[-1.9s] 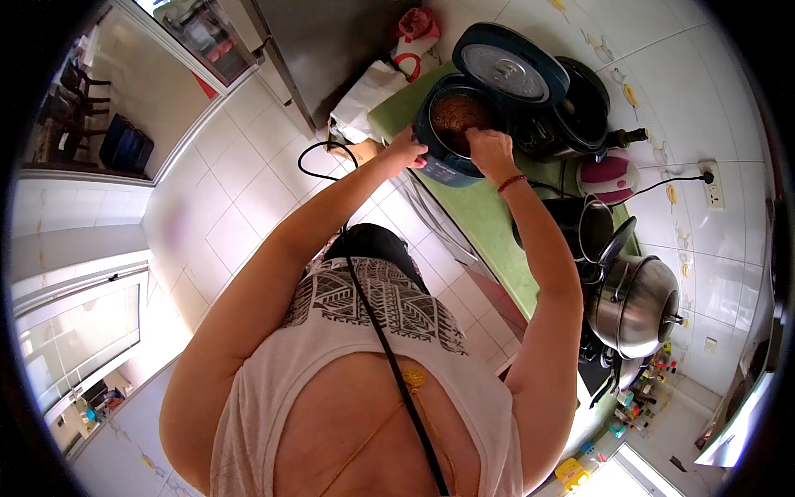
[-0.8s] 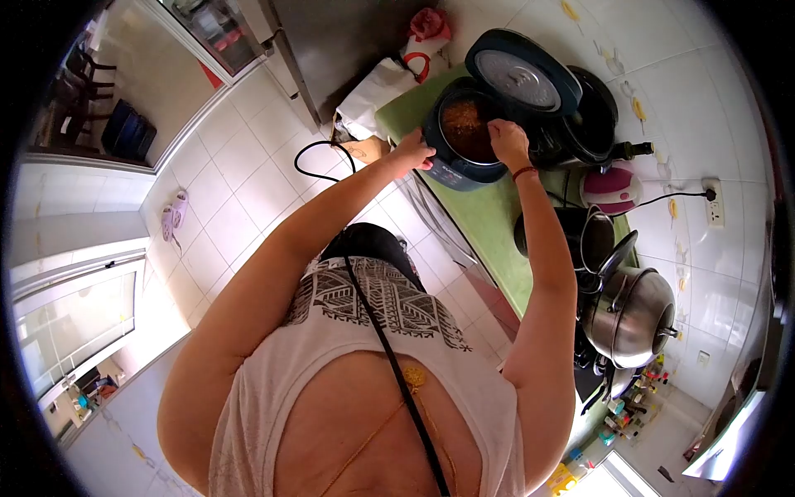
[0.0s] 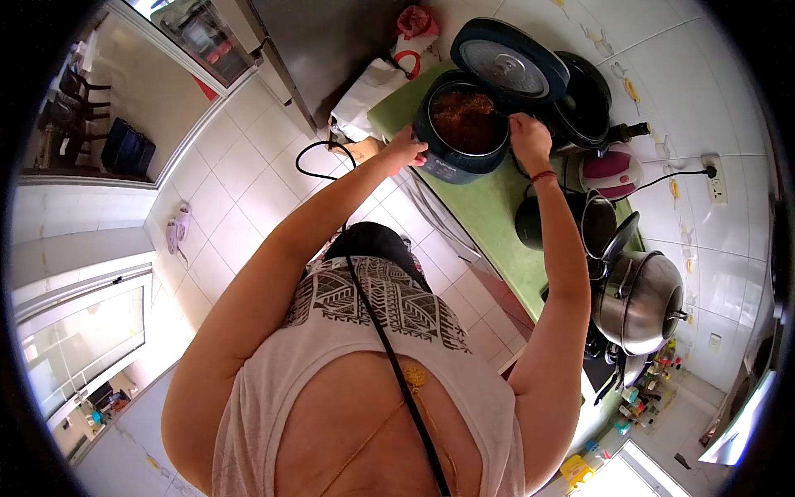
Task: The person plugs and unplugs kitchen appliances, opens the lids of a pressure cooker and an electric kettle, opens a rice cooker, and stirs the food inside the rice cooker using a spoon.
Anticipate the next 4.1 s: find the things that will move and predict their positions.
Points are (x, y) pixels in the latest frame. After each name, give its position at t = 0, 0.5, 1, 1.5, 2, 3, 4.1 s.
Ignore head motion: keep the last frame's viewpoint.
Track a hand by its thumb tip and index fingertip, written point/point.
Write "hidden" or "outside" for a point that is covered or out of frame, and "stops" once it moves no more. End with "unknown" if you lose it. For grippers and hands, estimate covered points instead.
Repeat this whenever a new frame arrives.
metal spoon: (493, 112) (476, 143) (488, 119) (475, 144) (493, 112) (461, 116) (483, 122)
right hand: (512, 120)/(514, 115) (488, 139)/(488, 140) (502, 131)/(504, 133) (481, 141)/(481, 144) (508, 118)/(506, 116) (470, 128)/(471, 127) (495, 135)/(496, 134)

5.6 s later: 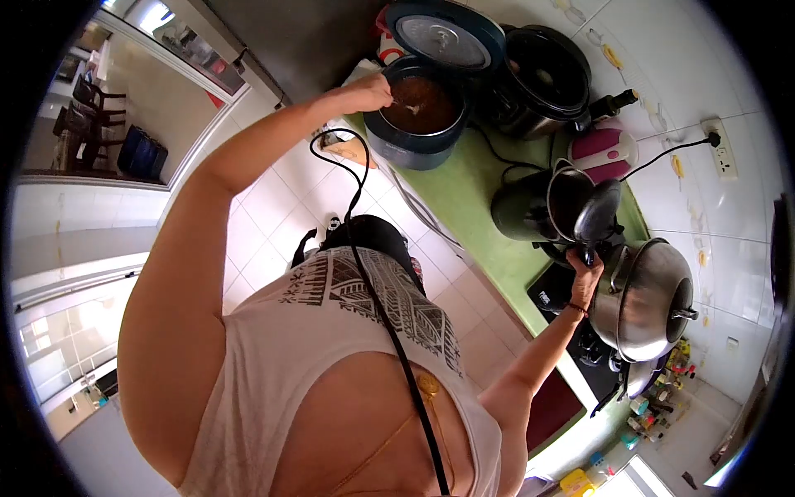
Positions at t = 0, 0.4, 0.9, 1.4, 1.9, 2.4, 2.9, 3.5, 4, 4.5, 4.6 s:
metal spoon: (405, 106) (400, 115) (391, 99) hidden hidden hidden (411, 134) (406, 115) (415, 109) (423, 115) (430, 117)
black electric kettle: (547, 207) (541, 194) (525, 187) (483, 168) (470, 161) (464, 153) (494, 156) (547, 205) (553, 217) (549, 209) (547, 206)
left hand: (390, 102)/(385, 104) (385, 113)/(379, 116) (386, 109)/(385, 96) (374, 72)/(383, 66) (336, 115)/(340, 110) (350, 122)/(352, 120) (402, 136)/(396, 131) (401, 116)/(402, 110) (409, 112)/(408, 108) (420, 118)/(419, 114) (426, 120)/(424, 115)
right hand: (574, 251)/(578, 247) (567, 232)/(572, 227) (561, 228)/(565, 220) (529, 170)/(533, 164) (508, 132)/(514, 132) (513, 128)/(515, 125) (554, 184)/(557, 190) (569, 243)/(571, 244) (564, 260)/(565, 262) (574, 260)/(589, 264) (568, 275)/(583, 281)

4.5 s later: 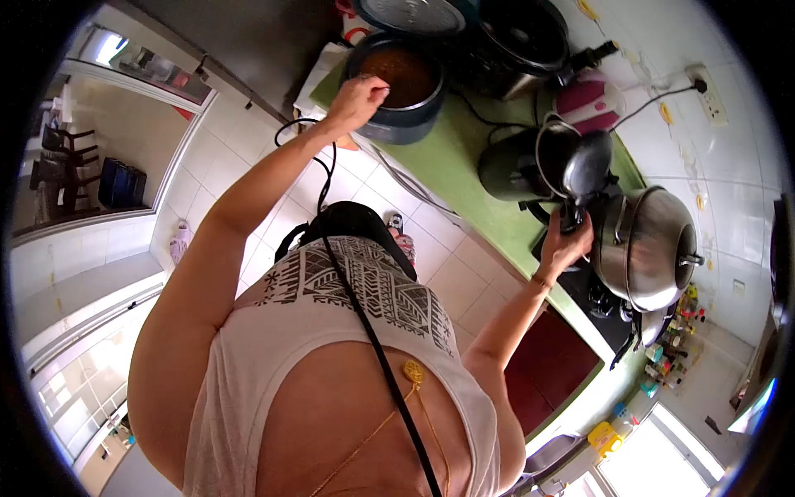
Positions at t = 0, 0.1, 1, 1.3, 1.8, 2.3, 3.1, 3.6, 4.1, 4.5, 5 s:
metal spoon: (389, 87) (396, 88) (455, 82) (449, 67) (427, 74) (439, 84) (436, 68) (461, 96) (449, 66) (451, 85) (451, 64)
left hand: (387, 91)/(385, 87) (393, 92)/(390, 87) (408, 123)/(389, 103) (407, 127)/(394, 122) (384, 117)/(372, 114) (384, 95)/(381, 109) stops
right hand: (569, 214)/(585, 215) (565, 229)/(581, 234) (476, 82)/(479, 77) (463, 74)/(458, 60) (429, 60)/(430, 62) (460, 76)/(459, 76) (448, 71)/(446, 66) (467, 75)/(474, 86) (470, 54)/(468, 60) (457, 83)/(462, 88) (480, 55)/(472, 64)

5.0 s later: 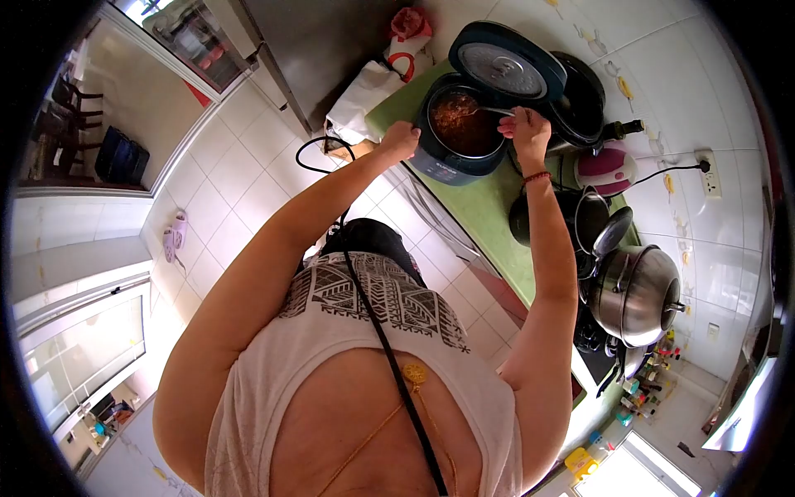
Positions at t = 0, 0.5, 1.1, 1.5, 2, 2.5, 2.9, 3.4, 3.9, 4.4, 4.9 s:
metal spoon: (491, 109) (466, 118) (452, 134) (478, 108) (471, 134) (493, 138) (479, 149) (484, 136) (492, 130) (477, 148) (496, 126)
right hand: (519, 107)/(509, 113) (476, 121)/(476, 117) (454, 140)/(454, 136) (486, 110)/(487, 111) (477, 126)/(475, 129) (502, 135)/(502, 137) (489, 144)/(485, 153) (496, 136)/(493, 145) (502, 137)/(503, 137) (487, 147)/(483, 149) (508, 130)/(510, 128)

